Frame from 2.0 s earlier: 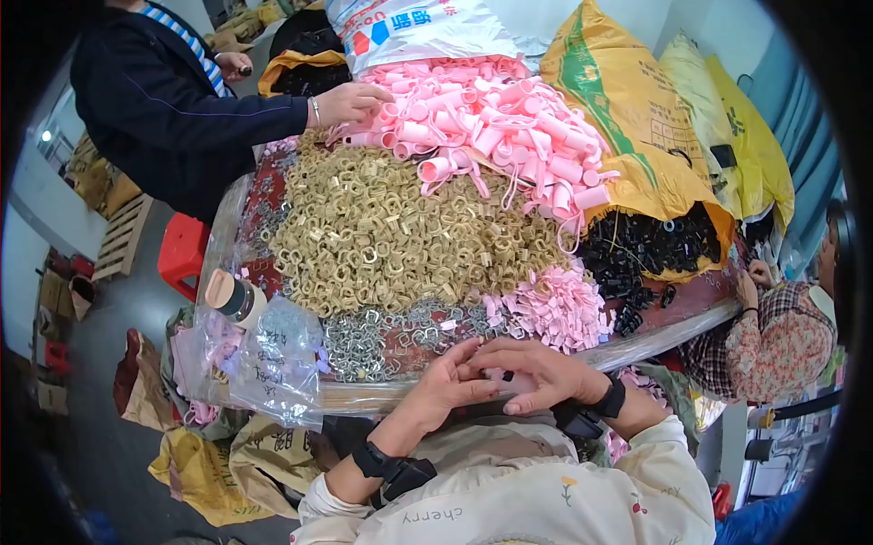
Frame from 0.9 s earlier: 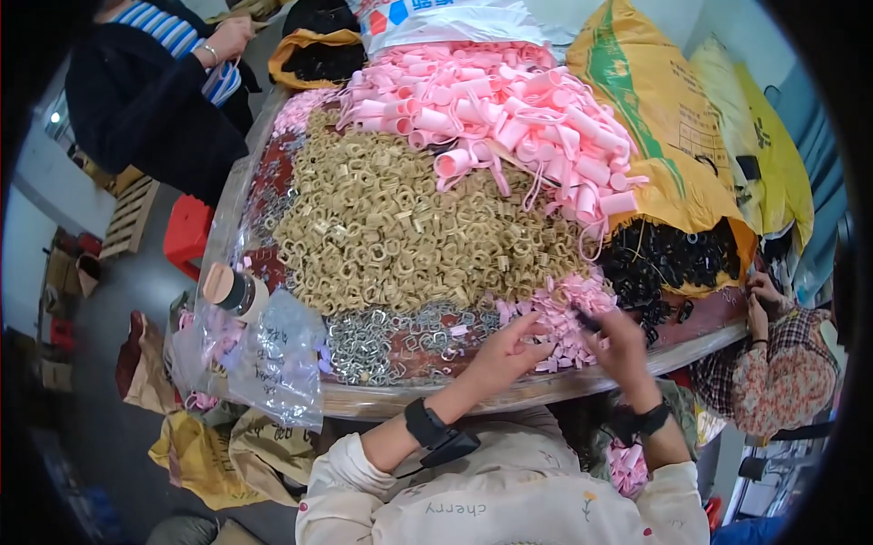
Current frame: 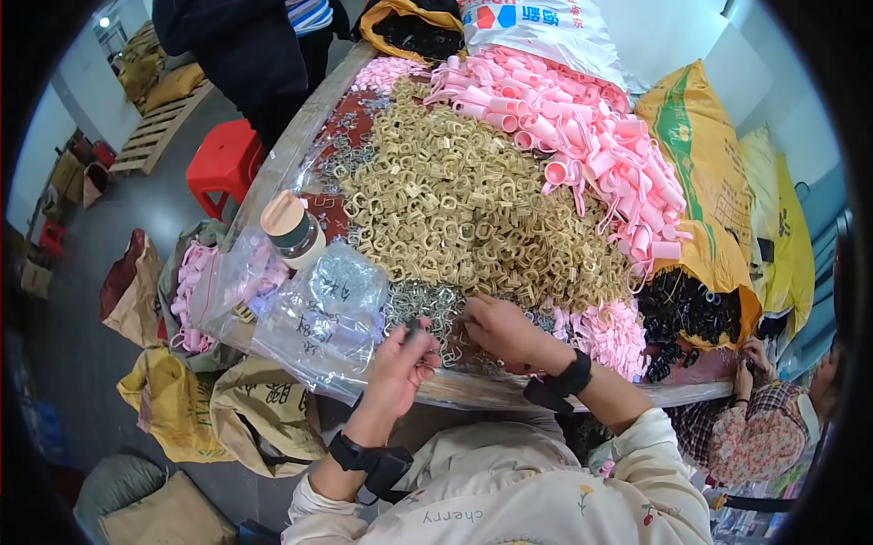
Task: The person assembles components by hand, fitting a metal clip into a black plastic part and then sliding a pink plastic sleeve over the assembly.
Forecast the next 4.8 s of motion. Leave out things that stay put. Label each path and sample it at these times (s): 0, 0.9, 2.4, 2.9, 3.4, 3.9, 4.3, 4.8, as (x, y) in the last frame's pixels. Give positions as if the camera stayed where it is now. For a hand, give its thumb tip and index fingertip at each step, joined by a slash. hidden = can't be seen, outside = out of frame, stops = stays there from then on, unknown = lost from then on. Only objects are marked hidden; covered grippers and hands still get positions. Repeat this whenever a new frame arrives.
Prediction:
black plastic part: (412, 332) (511, 350) (486, 342) (476, 342) (517, 338) (514, 332) (496, 322) (512, 339)
silver metal clip: hidden hidden hidden hidden (525, 332) (525, 327) (520, 335) (531, 349)
left hand: (408, 329)/(424, 323) (497, 348)/(505, 338) (475, 348)/(485, 342) (463, 349)/(474, 341) (505, 350)/(512, 335) (503, 343)/(511, 329) (485, 332)/(493, 322) (500, 347)/(512, 337)
right hand: (468, 329)/(471, 320) (522, 367)/(527, 363) (539, 352)/(541, 339) (535, 334)/(539, 326) (531, 332)/(526, 351) (529, 330)/(526, 340) (529, 337)/(527, 347) (536, 340)/(528, 343)

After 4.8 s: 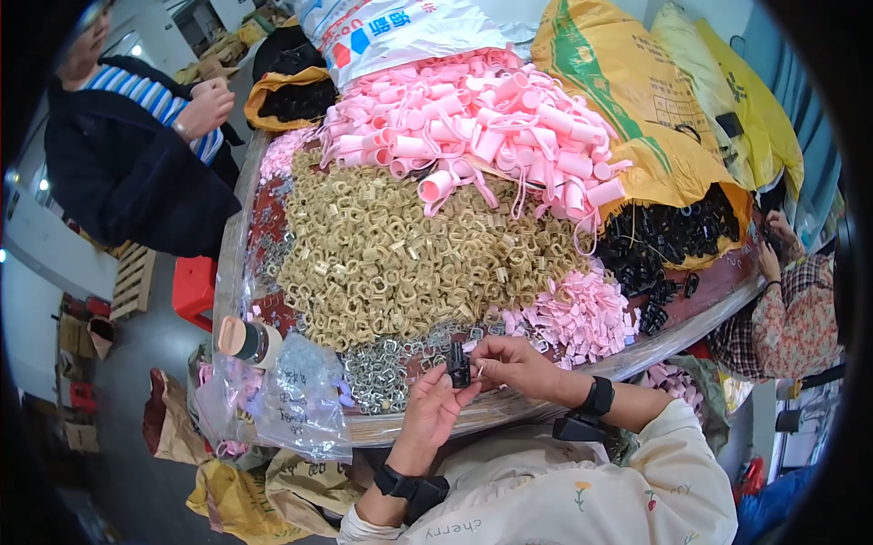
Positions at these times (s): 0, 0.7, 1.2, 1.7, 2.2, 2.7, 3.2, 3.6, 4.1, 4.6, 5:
black plastic part: (458, 365) (453, 362) (468, 374) (474, 367) (403, 370) (414, 354) (420, 350) (423, 363) (443, 375) (437, 350) (439, 354)
silver metal clip: (479, 369) (469, 353) hidden hidden hidden hidden hidden hidden hidden hidden hidden
tan plastic ring: hidden hidden hidden hidden hidden hidden (440, 343) (453, 363) (449, 385) (439, 361) (444, 365)
left hand: (446, 378)/(459, 363) (437, 374)/(453, 363) (451, 386)/(467, 373) (462, 382)/(475, 375) (394, 383)/(405, 375) (410, 367)/(414, 360) (412, 363)/(418, 356) (418, 380)/(429, 366) (441, 390)/(448, 372) (432, 364)/(439, 357) (434, 372)/(439, 363)
right hand: (479, 359)/(476, 363) (474, 359)/(482, 362) (482, 386)/(489, 376) (490, 390)/(492, 378) (433, 341)/(426, 332) (436, 334)/(427, 326) (452, 359)/(448, 341) (456, 355)/(458, 348) (450, 378)/(456, 374) (473, 351)/(468, 341) (465, 355)/(462, 344)

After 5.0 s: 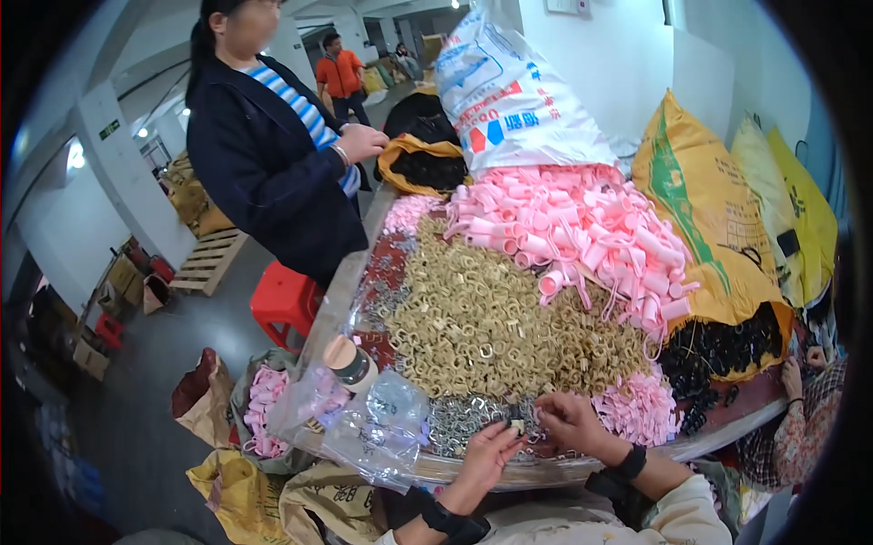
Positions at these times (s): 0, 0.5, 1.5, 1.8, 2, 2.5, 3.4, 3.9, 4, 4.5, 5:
black plastic part: (516, 417) (544, 429) (535, 421) (541, 416) (542, 415) (535, 422) (573, 439) (591, 440) (597, 440) hidden hidden
tan plastic ring: (517, 426) (520, 428) (527, 432) (534, 427) (534, 424) (523, 423) (560, 437) (579, 433) (586, 433) hidden hidden
pink plastic sleeve with loop: hidden hidden (629, 300) (646, 345) (625, 362) (580, 427) (587, 442) (603, 444) (609, 445) (608, 466) hidden
left hand: (507, 430)/(513, 424) (530, 436)/(544, 435) (522, 430)/(529, 422) (530, 427)/(537, 421) (531, 422)/(538, 414) (520, 421)/(525, 409) (559, 439)/(561, 429) (577, 438)/(578, 421) (585, 438)/(584, 420) (612, 424)/(613, 409) (593, 394)/(592, 375)
right hand: (541, 419)/(540, 410) (548, 440)/(549, 427) (624, 311)/(633, 294) (657, 341)/(646, 331) (638, 346)/(616, 351) (573, 397)/(551, 425) (611, 395)/(565, 411) (630, 402)/(578, 415) (634, 403)/(584, 415) (633, 419)/(588, 438) (688, 499)/(695, 496)

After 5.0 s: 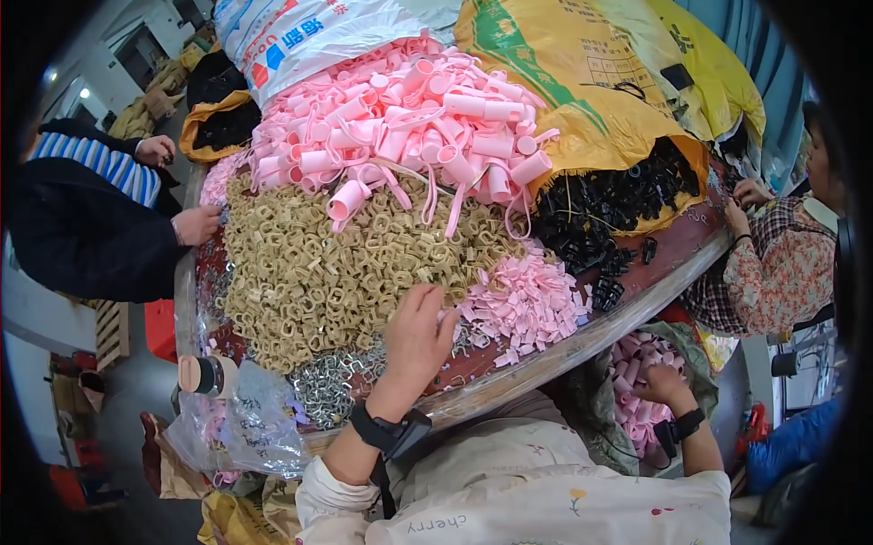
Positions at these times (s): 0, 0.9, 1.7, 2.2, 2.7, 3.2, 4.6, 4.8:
black plastic part: hidden (477, 298) (323, 397) (353, 401) (385, 396) (379, 386) (391, 399) (370, 397)
left hand: (451, 311)/(440, 290) (489, 310)/(482, 288) (325, 405)/(327, 393) (366, 405)/(361, 392) (402, 387)/(399, 386) (393, 381)/(397, 381) (387, 407)/(405, 389) (368, 410)/(383, 392)
right hand: (639, 375)/(648, 370) (505, 289)/(502, 286) (415, 380)/(415, 376) (403, 380)/(404, 375) (406, 387)/(413, 391) (410, 384)/(411, 379) (403, 413)/(398, 407) (384, 412)/(376, 407)

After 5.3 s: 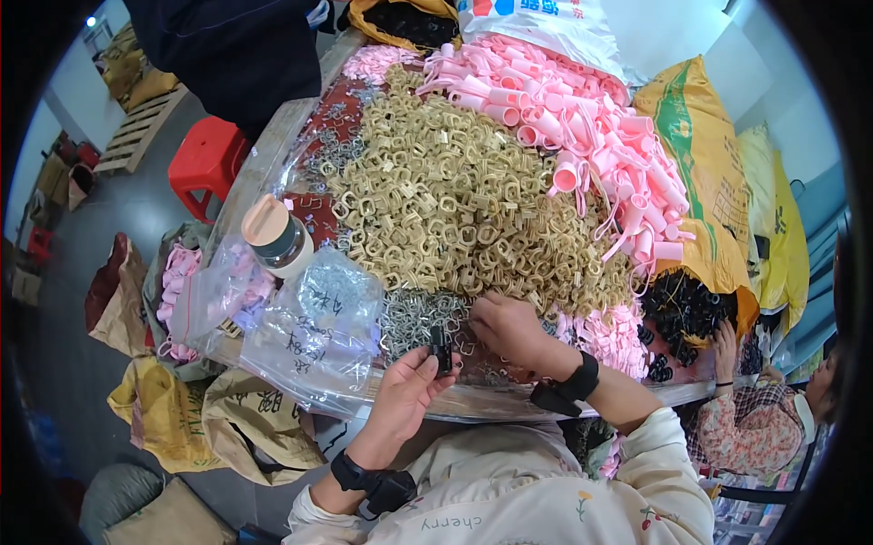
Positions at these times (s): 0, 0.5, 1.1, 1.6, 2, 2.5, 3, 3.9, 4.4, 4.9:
black plastic part: (441, 350) (445, 335) (434, 337) (466, 340) (464, 329) (460, 337) (476, 343) (502, 359) (489, 352) (496, 357)
silver metal clip: hidden hidden (472, 328) (478, 346) (479, 340) (478, 341) (501, 341) hidden hidden hidden
left hand: (433, 357)/(448, 349) (437, 346)/(451, 337) (423, 347)/(433, 339) (456, 349)/(468, 339) (457, 341)/(468, 330) (452, 351)/(461, 337) (464, 352)/(474, 339) (485, 367)/(497, 358) (481, 363)/(488, 354) (476, 367)/(485, 358)
right hand: (478, 324)/(476, 315) (478, 338)/(479, 325) (473, 330)/(477, 325) (484, 356)/(485, 365) (487, 345)/(483, 347) (487, 350)/(486, 355) (512, 346)/(512, 345) (517, 374)/(521, 366) (525, 322)/(526, 307) (525, 374)/(519, 360)

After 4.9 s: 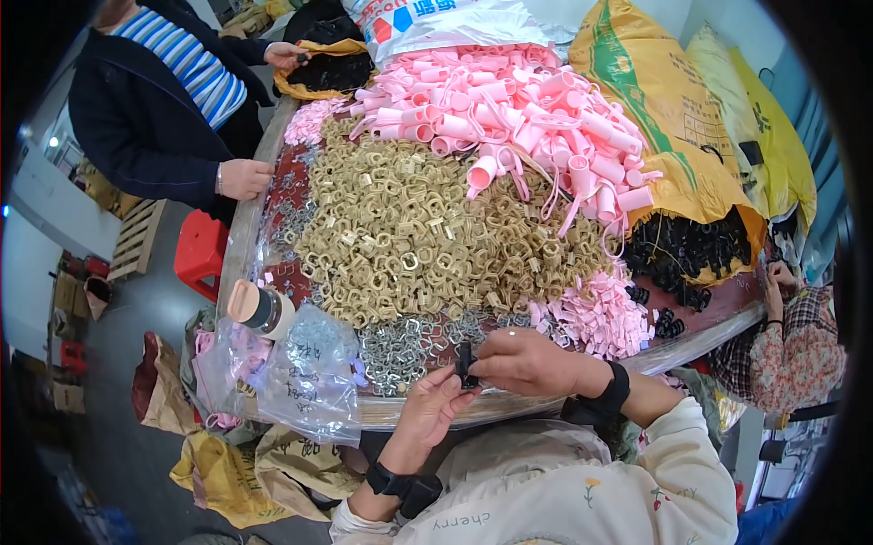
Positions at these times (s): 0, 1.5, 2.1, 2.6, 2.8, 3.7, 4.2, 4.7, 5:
black plastic part: (467, 365) (477, 376) (478, 377) (468, 373) (460, 366) (469, 350) (484, 376) (485, 372) (480, 356)
tan plastic ring: hidden hidden hidden hidden hidden (508, 288) (490, 385) (489, 378) (480, 368)
left hand: (452, 378)/(464, 367) (463, 384)/(474, 374) (469, 385)/(479, 377) (457, 387)/(468, 376) (450, 379)/(461, 369) (462, 366)/(470, 354) (474, 387)/(483, 371) (476, 378)/(486, 366) (474, 371)/(482, 361)
right hand: (494, 376)/(482, 364) (496, 393)/(488, 383) (498, 399)/(495, 386) (491, 366)/(492, 346) (500, 310)/(496, 295) (516, 299)/(513, 294) (492, 380)/(490, 372) (492, 373)/(493, 362) (532, 344)/(533, 335)

